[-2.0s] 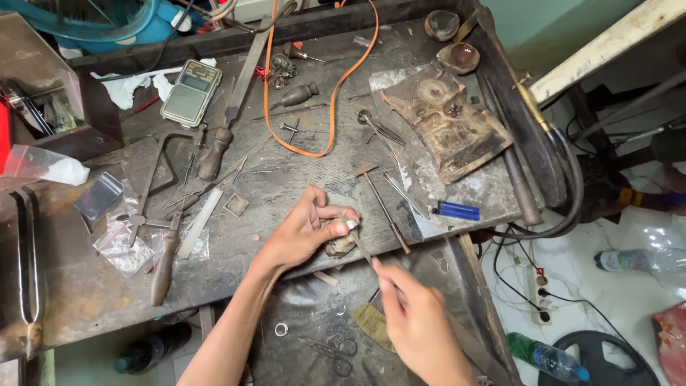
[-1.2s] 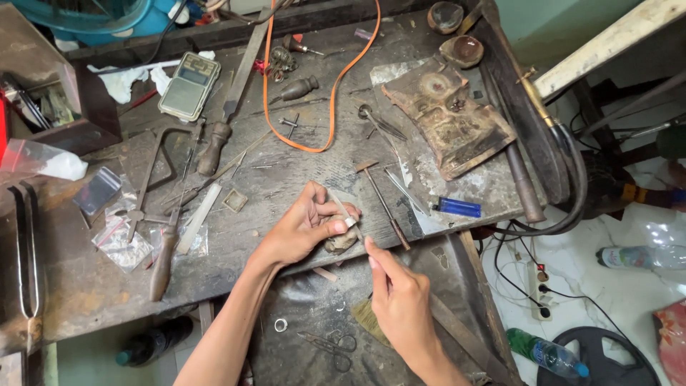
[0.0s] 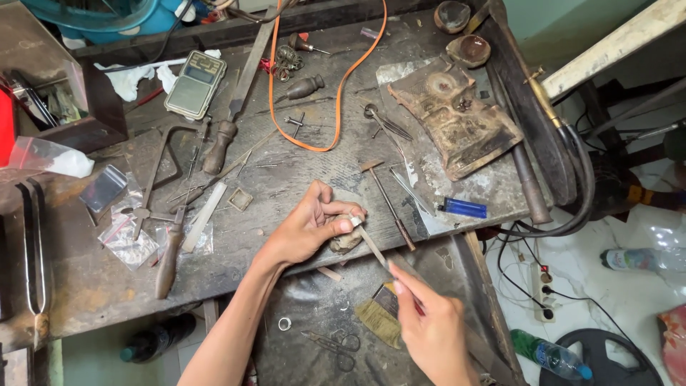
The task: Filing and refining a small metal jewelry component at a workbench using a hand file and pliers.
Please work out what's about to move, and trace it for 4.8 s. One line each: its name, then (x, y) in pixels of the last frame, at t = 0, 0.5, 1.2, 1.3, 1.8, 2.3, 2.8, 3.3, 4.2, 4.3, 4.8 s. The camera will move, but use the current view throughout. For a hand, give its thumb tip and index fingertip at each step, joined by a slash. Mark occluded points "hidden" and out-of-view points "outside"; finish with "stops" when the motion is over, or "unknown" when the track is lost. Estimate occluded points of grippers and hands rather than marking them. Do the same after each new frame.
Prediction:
slim metal hand file: (377, 254) (370, 249) (357, 230) (367, 248) (368, 250) (358, 227) (357, 222) (356, 224) (358, 227) (362, 237) (364, 244)
right hand: (399, 291)/(392, 264) (392, 281)/(380, 259) (373, 263)/(367, 240) (387, 287)/(376, 258) (389, 284)/(380, 263) (378, 259)/(369, 237) (373, 254)/(367, 230) (371, 252)/(363, 231) (373, 263)/(366, 237) (377, 271)/(369, 248) (380, 276)/(371, 253)

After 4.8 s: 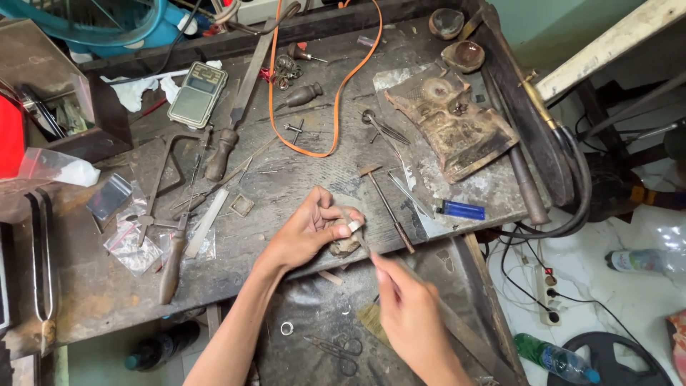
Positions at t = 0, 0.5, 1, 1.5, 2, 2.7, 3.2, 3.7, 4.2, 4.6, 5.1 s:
slim metal hand file: (363, 246) (369, 253) (370, 257) (373, 262) (373, 263) (353, 224) (354, 223) (355, 230) (359, 238) (356, 229) (373, 257)
right hand: (379, 277)/(370, 254) (388, 290)/(379, 265) (387, 292)/(376, 267) (392, 296)/(381, 275) (390, 296)/(378, 275) (370, 256)/(360, 237) (366, 257)/(361, 235) (369, 261)/(359, 241) (373, 268)/(364, 251) (370, 256)/(360, 246) (391, 291)/(382, 274)

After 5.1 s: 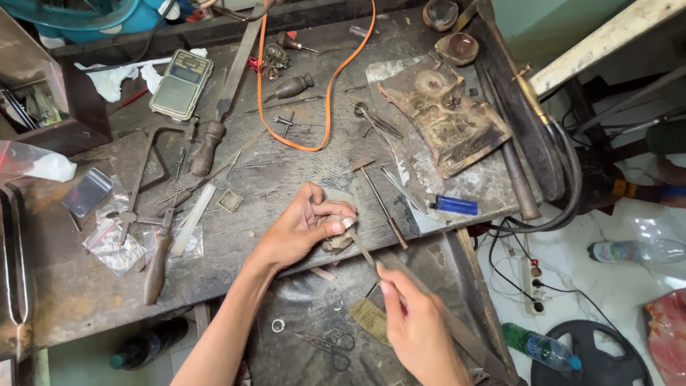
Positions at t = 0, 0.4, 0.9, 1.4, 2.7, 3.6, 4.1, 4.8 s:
slim metal hand file: (367, 254) (371, 265) (368, 263) (363, 253) (355, 241) (354, 235) (356, 239) (361, 242)
right hand: (385, 289)/(376, 272) (392, 298)/(379, 280) (386, 296)/(375, 277) (380, 289)/(370, 268) (375, 281)/(368, 252) (372, 272)/(364, 246) (372, 274)/(363, 248) (379, 279)/(370, 256)

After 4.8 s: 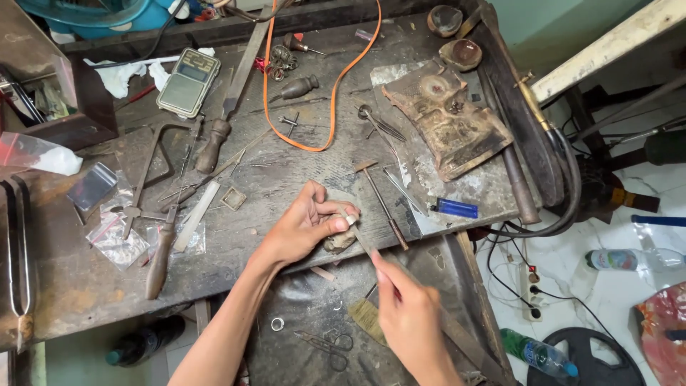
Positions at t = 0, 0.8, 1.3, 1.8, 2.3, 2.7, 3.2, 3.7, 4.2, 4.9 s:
slim metal hand file: (363, 241) (357, 241) (358, 245) (358, 246) (360, 248) (347, 222) (350, 227) (346, 217) (368, 253) (363, 248)
right hand: (380, 279)/(372, 255) (374, 277)/(365, 250) (373, 280)/(367, 254) (377, 283)/(367, 256) (378, 285)/(368, 261) (362, 259)/(353, 232) (367, 264)/(356, 237) (364, 255)/(353, 229) (392, 289)/(377, 266) (387, 289)/(375, 260)

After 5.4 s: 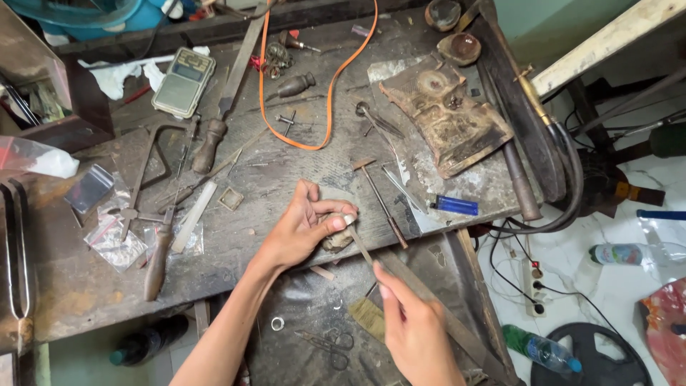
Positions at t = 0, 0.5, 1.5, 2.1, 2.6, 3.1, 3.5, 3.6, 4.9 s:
slim metal hand file: (366, 254) (366, 258) (365, 257) (356, 234) (353, 226) (352, 220) (360, 238) (349, 220) (350, 220)
right hand: (384, 295)/(375, 266) (384, 295)/(373, 268) (386, 295)/(374, 269) (373, 273)/(365, 247) (370, 264)/(361, 238) (365, 255)/(355, 232) (376, 271)/(363, 255) (365, 251)/(356, 231) (366, 258)/(356, 233)

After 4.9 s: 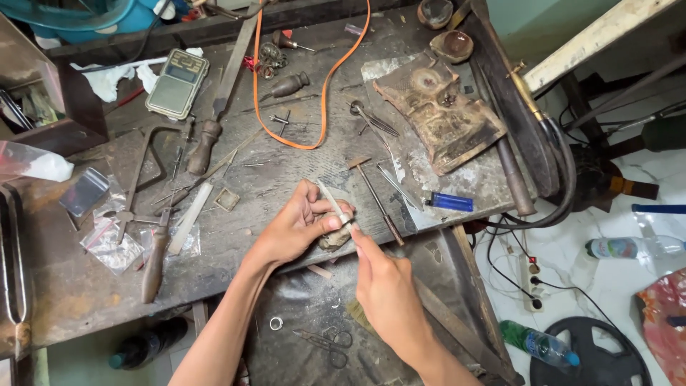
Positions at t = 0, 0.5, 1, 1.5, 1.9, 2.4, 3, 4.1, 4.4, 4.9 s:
slim metal hand file: (344, 218) (343, 218) (344, 219) (347, 222) (364, 250) (361, 251) (343, 222) (357, 253) (343, 220) (348, 232)
right hand: (361, 255)/(350, 231) (360, 250)/(349, 227) (361, 254)/(354, 230) (364, 255)/(355, 232) (385, 286)/(373, 264) (381, 285)/(368, 265) (358, 255)/(351, 234) (374, 289)/(361, 267) (356, 254)/(349, 233) (361, 268)/(354, 241)

